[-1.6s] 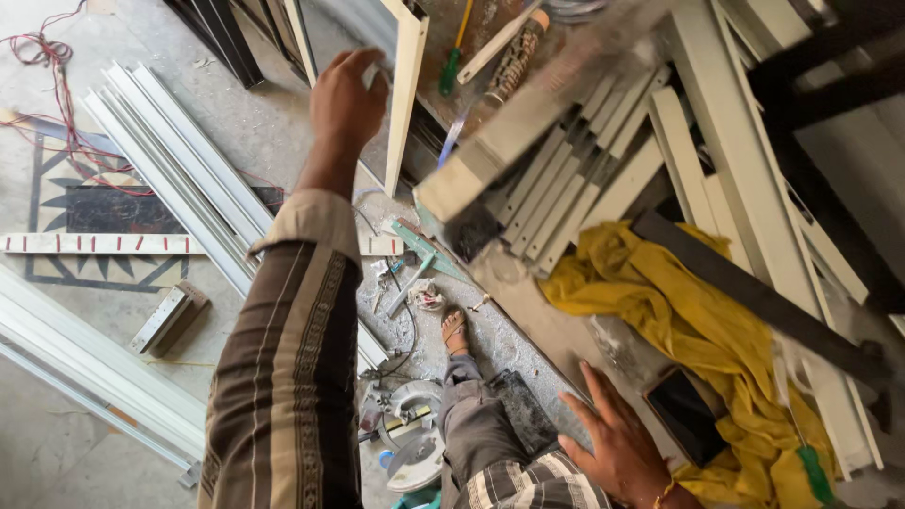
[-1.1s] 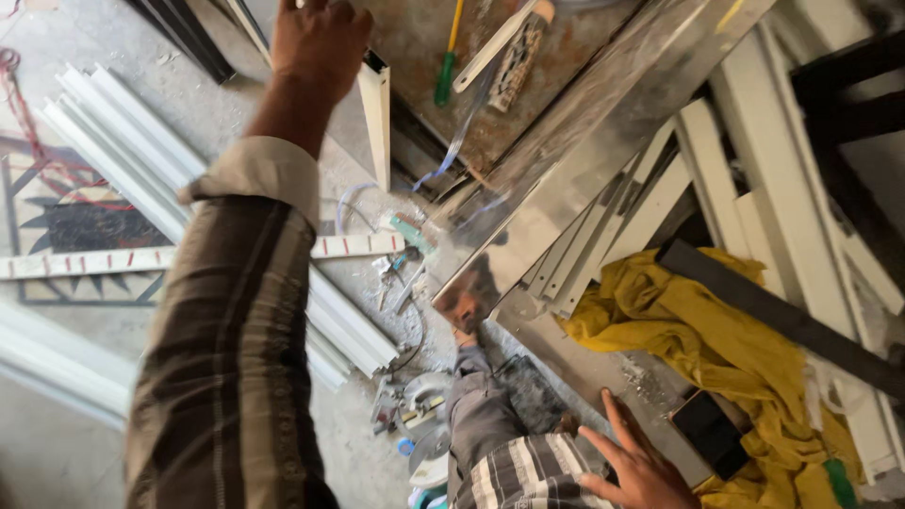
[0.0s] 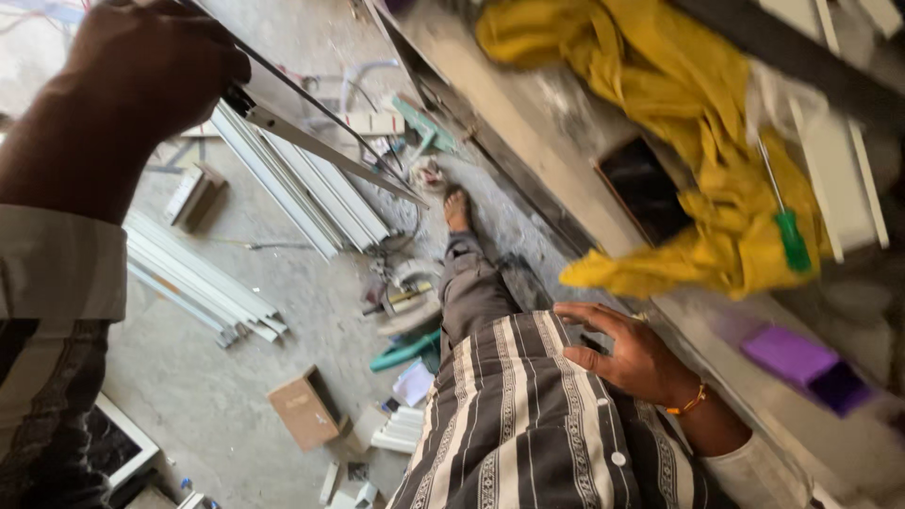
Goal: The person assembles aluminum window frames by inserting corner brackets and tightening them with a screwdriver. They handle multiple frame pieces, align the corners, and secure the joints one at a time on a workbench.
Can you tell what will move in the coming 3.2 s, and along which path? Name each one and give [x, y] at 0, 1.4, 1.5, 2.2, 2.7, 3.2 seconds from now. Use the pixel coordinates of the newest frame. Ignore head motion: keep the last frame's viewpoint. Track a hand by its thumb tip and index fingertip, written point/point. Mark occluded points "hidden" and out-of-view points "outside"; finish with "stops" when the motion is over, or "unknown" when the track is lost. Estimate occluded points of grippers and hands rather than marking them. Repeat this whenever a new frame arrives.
white aluminum window frame with dark glass: [304, 134] [477, 274] [481, 277] [531, 313] [527, 321] [543, 351]
left hand: [214, 72]/[227, 83] [518, 305]/[526, 305] [531, 310]/[537, 310] [590, 360]/[599, 355] [595, 350]/[599, 348] [563, 358]/[558, 329]
right hand: [567, 353]/[559, 309] [722, 452]/[721, 432] [780, 432]/[779, 419] [768, 356]/[769, 341] [824, 360]/[825, 350] [612, 467]/[612, 455]

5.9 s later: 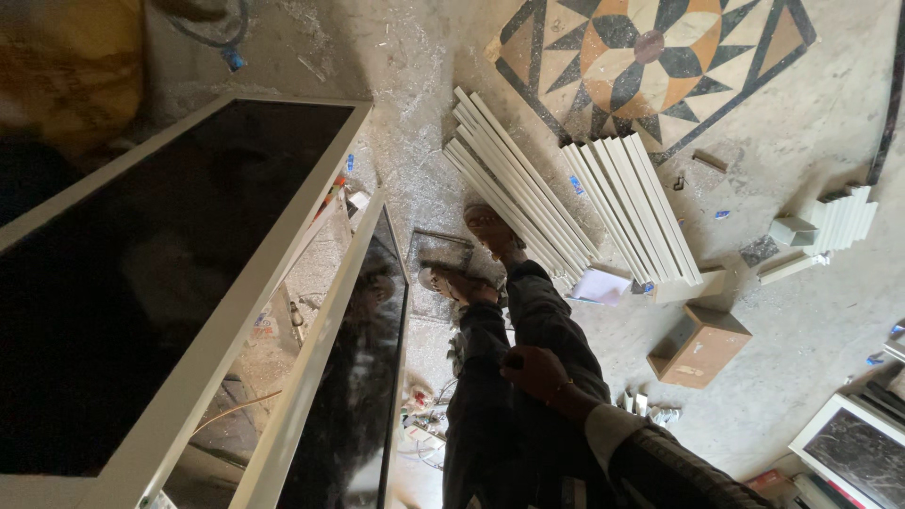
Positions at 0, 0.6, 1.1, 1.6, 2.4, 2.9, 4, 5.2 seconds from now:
white aluminum window frame with dark glass: hidden hidden [344, 385] [308, 454] outside outside outside outside
right hand: [496, 370]/[498, 358] [499, 365]/[498, 355] [496, 365]/[495, 354] [491, 365]/[485, 344] [343, 498]/[339, 493] outside outside outside

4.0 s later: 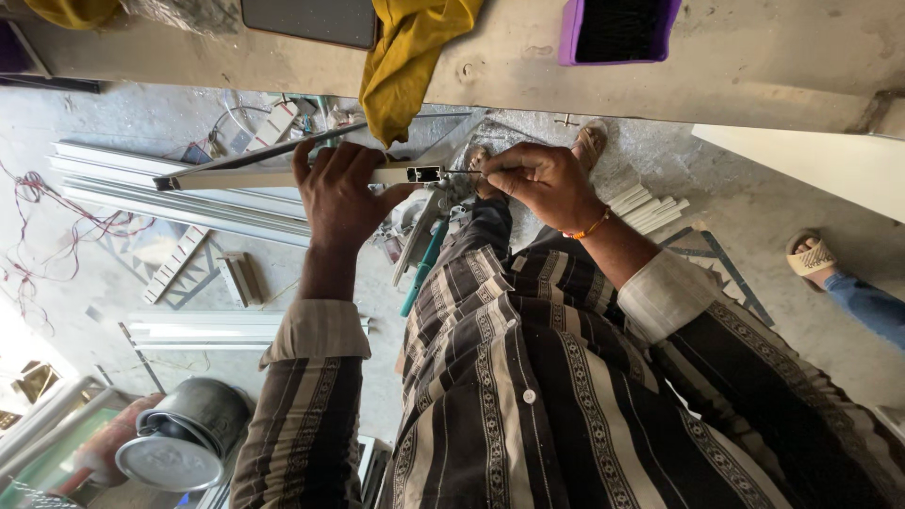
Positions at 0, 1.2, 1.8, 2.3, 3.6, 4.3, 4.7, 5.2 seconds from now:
small dark screw: [461, 173] [449, 173] [446, 173] [446, 172] hidden [439, 170] stops
left hand: [426, 185]/[380, 164] [429, 190]/[389, 159] [433, 175]/[399, 155] [432, 174]/[399, 156] [423, 198]/[403, 163] [409, 184]/[397, 162] [408, 172]/[396, 159] [410, 179]/[399, 160]
right hand: [494, 179]/[486, 172] [463, 178]/[456, 170] [461, 177]/[449, 167] [457, 170]/[449, 171] [443, 178]/[446, 171] [443, 175]/[445, 163] [445, 173]/[448, 164] [443, 165]/[451, 194]

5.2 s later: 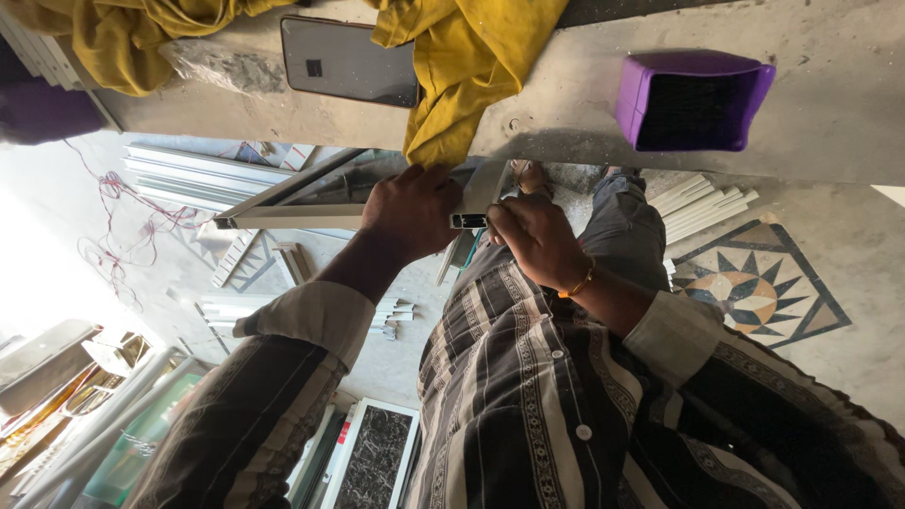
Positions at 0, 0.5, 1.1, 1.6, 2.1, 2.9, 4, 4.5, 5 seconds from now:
white aluminum window frame with dark glass: [346, 199] [345, 198] [349, 197] [349, 191] [346, 173] [372, 189] [380, 202] stops
green-handled screwdriver: hidden hidden hidden outside [549, 65] [614, 194] [599, 217] [599, 215] [598, 227]
left hand: [460, 218]/[449, 200] [462, 213]/[450, 194] [463, 213]/[457, 191] [476, 205]/[457, 182] [473, 168]/[459, 149] [519, 180]/[472, 174] [497, 211]/[466, 207] [503, 208]/[467, 212] [493, 206]/[466, 211]
right hand: [493, 210]/[500, 235] [498, 217]/[504, 212] [504, 216]/[507, 214] [508, 160]/[531, 149] outside [642, 204]/[639, 172] [626, 225]/[619, 201] [621, 221]/[622, 198] [626, 221]/[621, 222]

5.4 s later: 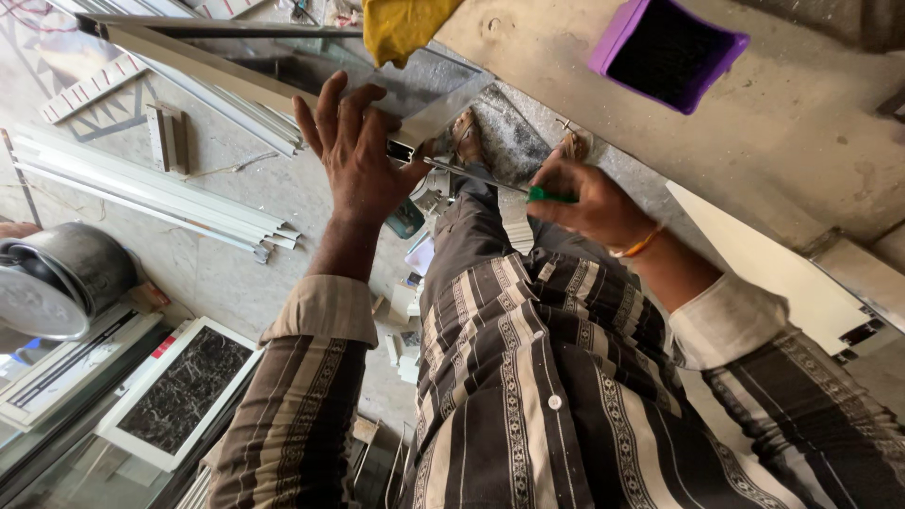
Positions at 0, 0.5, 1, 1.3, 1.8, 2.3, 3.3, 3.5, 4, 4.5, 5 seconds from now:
right hand: [537, 195]/[537, 192] [535, 191]/[529, 199] [535, 190]/[536, 186] [534, 190]/[529, 195] [530, 194]/[528, 182] [534, 195]/[518, 203] [531, 188]/[525, 187] [529, 194]/[522, 197] [529, 194]/[530, 171] [523, 197]/[518, 181] [521, 202]/[520, 174]

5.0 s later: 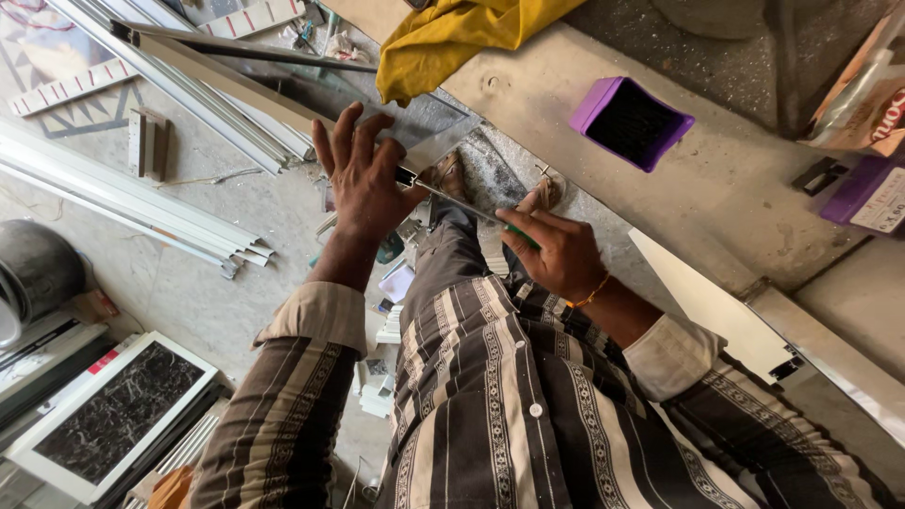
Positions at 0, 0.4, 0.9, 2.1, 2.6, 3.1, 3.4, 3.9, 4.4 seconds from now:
white aluminum window frame with dark glass: [308, 95] [308, 91] [300, 89] [292, 160] outside outside outside outside [228, 82]
green-handled screwdriver: [489, 218] [490, 224] [683, 247] [727, 212] stops
left hand: [415, 185]/[398, 163] [424, 183]/[401, 160] [447, 184]/[421, 124] [162, 117]/[164, 110] [115, 483]/[93, 476] [179, 415]/[166, 407] [37, 423]/[40, 383] outside [135, 129]/[115, 106]
right hand: [503, 236]/[504, 211] [509, 238]/[499, 225] [671, 262]/[701, 248] [412, 190]/[408, 196] [72, 177]/[69, 76] [117, 218]/[87, 148] [246, 153]/[223, 90] [249, 96]/[254, 38] [392, 88]/[397, 30]

